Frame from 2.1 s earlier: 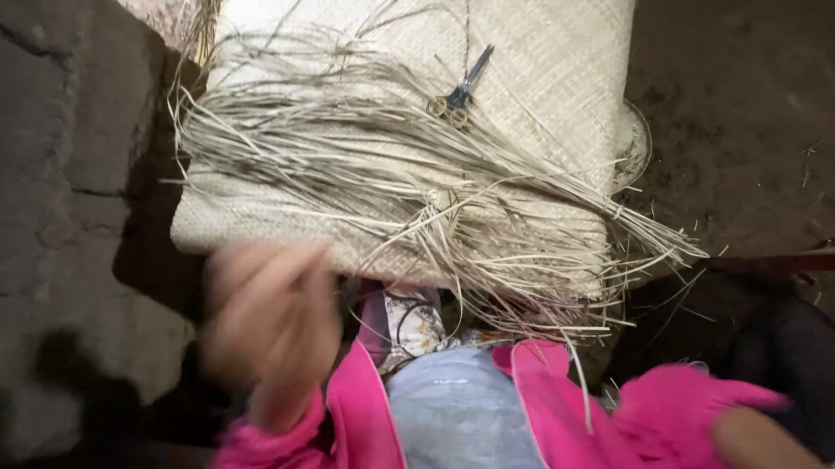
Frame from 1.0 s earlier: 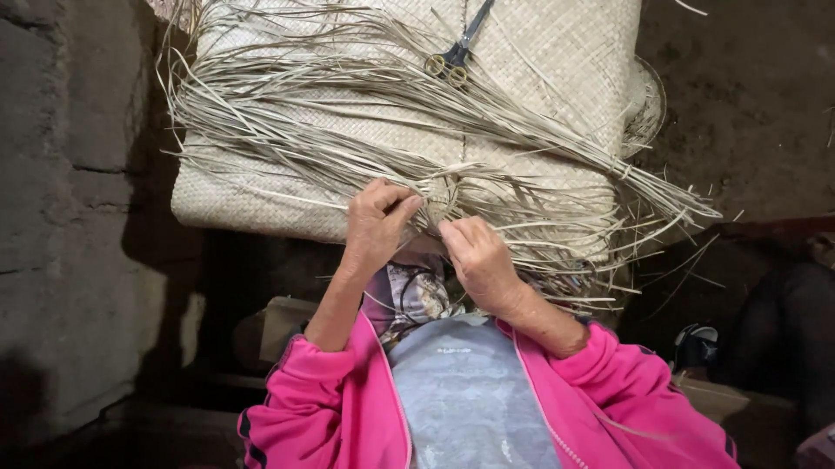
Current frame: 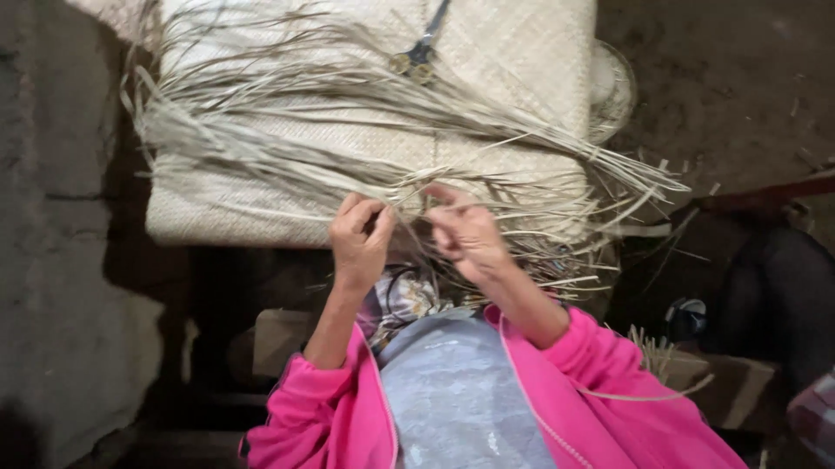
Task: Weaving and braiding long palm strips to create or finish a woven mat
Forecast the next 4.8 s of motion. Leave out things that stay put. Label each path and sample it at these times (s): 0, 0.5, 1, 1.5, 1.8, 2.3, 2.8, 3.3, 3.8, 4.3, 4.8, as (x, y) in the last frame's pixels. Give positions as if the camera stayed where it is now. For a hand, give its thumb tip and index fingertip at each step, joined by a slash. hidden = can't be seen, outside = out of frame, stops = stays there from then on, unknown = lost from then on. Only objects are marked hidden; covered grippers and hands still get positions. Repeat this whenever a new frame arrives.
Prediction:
small woven palm piece with long loose strips: (410, 206) (409, 205) (410, 213) (412, 207) (410, 205) (395, 204) (388, 211) stops
left hand: (392, 210)/(389, 213) (388, 210)/(385, 215) (383, 214)/(381, 216) (379, 215)/(375, 213) (374, 214)/(371, 213) (371, 199)/(370, 204) (374, 200)/(374, 213) (377, 202)/(377, 209) (382, 202)/(374, 200) (380, 201)/(384, 201) (392, 201)/(386, 206)
right hand: (427, 213)/(428, 189) (418, 202)/(421, 196) (561, 113)/(562, 112) (616, 89)/(615, 86) (604, 89)/(606, 87) (434, 211)/(438, 206) (406, 202)/(397, 202) (382, 201)/(374, 198) (377, 196)/(371, 194) (389, 212)/(381, 213) (383, 196)/(377, 195)

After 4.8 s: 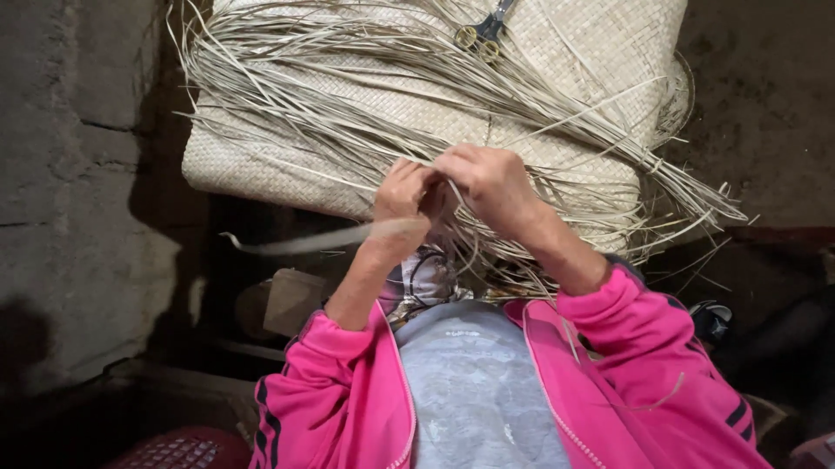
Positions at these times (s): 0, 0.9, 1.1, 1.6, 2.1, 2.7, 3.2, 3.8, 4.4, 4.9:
small woven palm piece with long loose strips: (446, 190) (455, 187) (457, 186) (452, 186) (454, 188) (455, 196) (453, 195) (435, 159) (459, 165) (459, 162)
left hand: (450, 180)/(443, 184) (447, 181)/(438, 185) (446, 187)/(439, 190) (444, 174)/(445, 176) (449, 180)/(442, 187) (440, 177)/(438, 188) (449, 201)/(433, 196) (424, 173)/(412, 178) (455, 174)/(444, 177) (282, 106)/(283, 119)
right hand: (442, 173)/(437, 171) (448, 225)/(455, 164) (466, 143)/(438, 111) (455, 176)/(462, 178) (460, 204)/(472, 199) (435, 256)/(435, 254) (429, 235)/(448, 227) (614, 177)/(606, 150) (459, 198)/(464, 178) (466, 195)/(462, 186)

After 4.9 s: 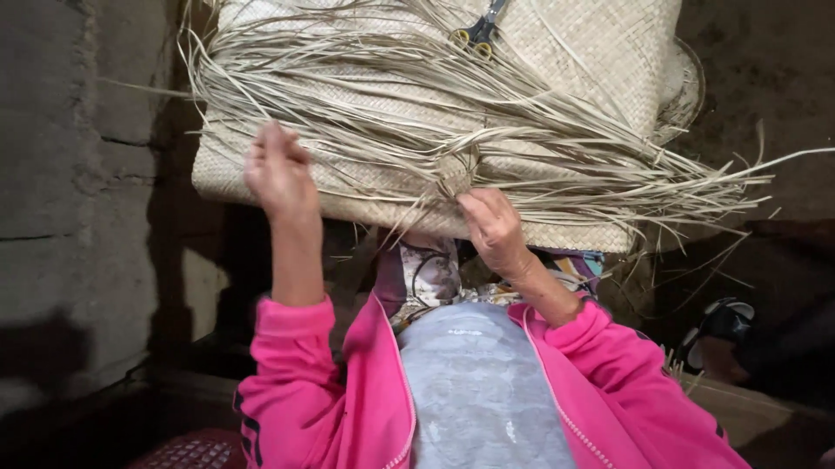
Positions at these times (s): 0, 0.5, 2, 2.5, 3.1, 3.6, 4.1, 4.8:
left hand: (279, 128)/(281, 140) (445, 183)/(435, 190) (441, 173)/(399, 189) (436, 185)/(428, 189) (450, 184)/(445, 203) (460, 225)/(453, 214) (445, 196)/(432, 196) (434, 201)/(430, 209)
right hand: (461, 207)/(456, 198) (460, 202)/(456, 197) (375, 221)/(379, 215) (360, 222)/(362, 223) (449, 202)/(459, 194) (442, 208)/(452, 195) (449, 207)/(449, 196) (454, 208)/(441, 194)

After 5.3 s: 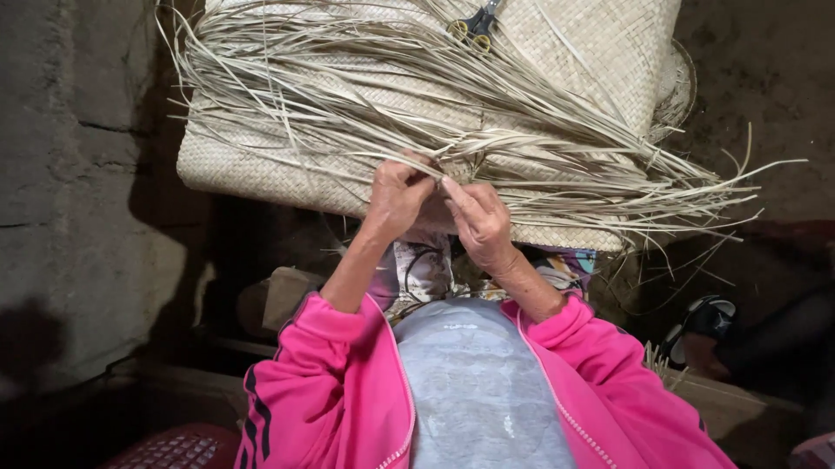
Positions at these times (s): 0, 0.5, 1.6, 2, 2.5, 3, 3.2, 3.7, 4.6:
right hand: (447, 198)/(445, 180) (450, 195)/(449, 176) (446, 201)/(450, 204) (464, 210)/(474, 222) (455, 200)/(460, 205) (462, 196)/(465, 191) (459, 200)/(460, 195) (455, 196)/(447, 189) (438, 186)/(436, 175)

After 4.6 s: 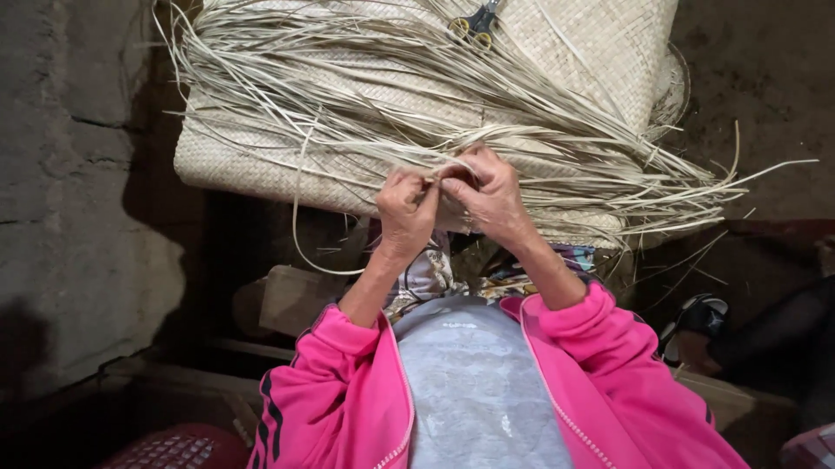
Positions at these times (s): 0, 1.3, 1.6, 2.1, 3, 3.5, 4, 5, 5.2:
left hand: (438, 180)/(434, 187) (444, 187)/(441, 181) (443, 189)/(440, 181) (442, 181)/(438, 178) (447, 179)/(440, 168) (356, 65)/(355, 69) (448, 171)/(437, 174) (454, 165)/(444, 166) (455, 166)/(445, 167)
right hand: (440, 184)/(437, 173) (451, 200)/(456, 200) (460, 201)/(460, 198) (471, 180)/(467, 156) (464, 210)/(460, 191) (470, 212)/(462, 205) (463, 202)/(459, 194) (453, 161)/(443, 156) (451, 151)/(441, 148)

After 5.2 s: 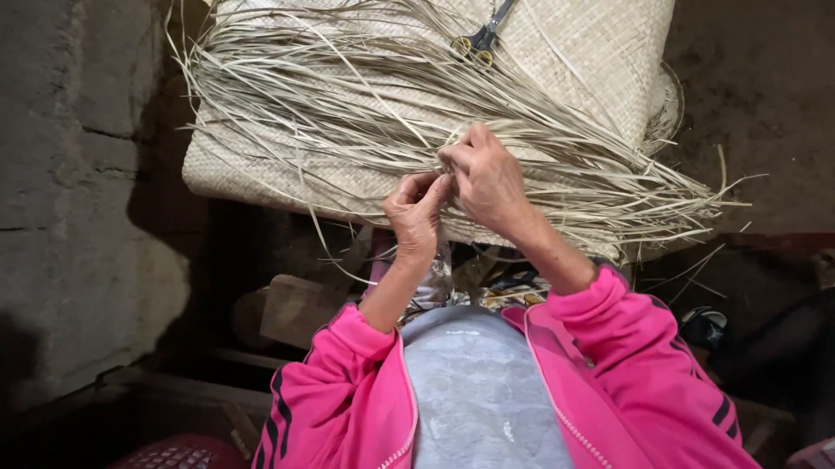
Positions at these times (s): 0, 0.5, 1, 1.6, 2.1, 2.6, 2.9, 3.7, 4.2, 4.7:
left hand: (456, 177)/(446, 177) (452, 179)/(439, 177) (450, 179)/(439, 178) (453, 179)/(440, 173) (448, 183)/(441, 183) (446, 178)/(439, 171) (446, 181)/(443, 178) (449, 170)/(449, 173) (450, 169)/(446, 175) (435, 168)/(439, 180)
right hand: (453, 163)/(442, 159) (441, 153)/(430, 155) (444, 166)/(428, 175) (443, 153)/(438, 158) (425, 183)/(428, 181) (443, 165)/(439, 166) (429, 175)/(429, 175) (454, 181)/(457, 181) (358, 314)/(356, 313) (449, 198)/(459, 193)

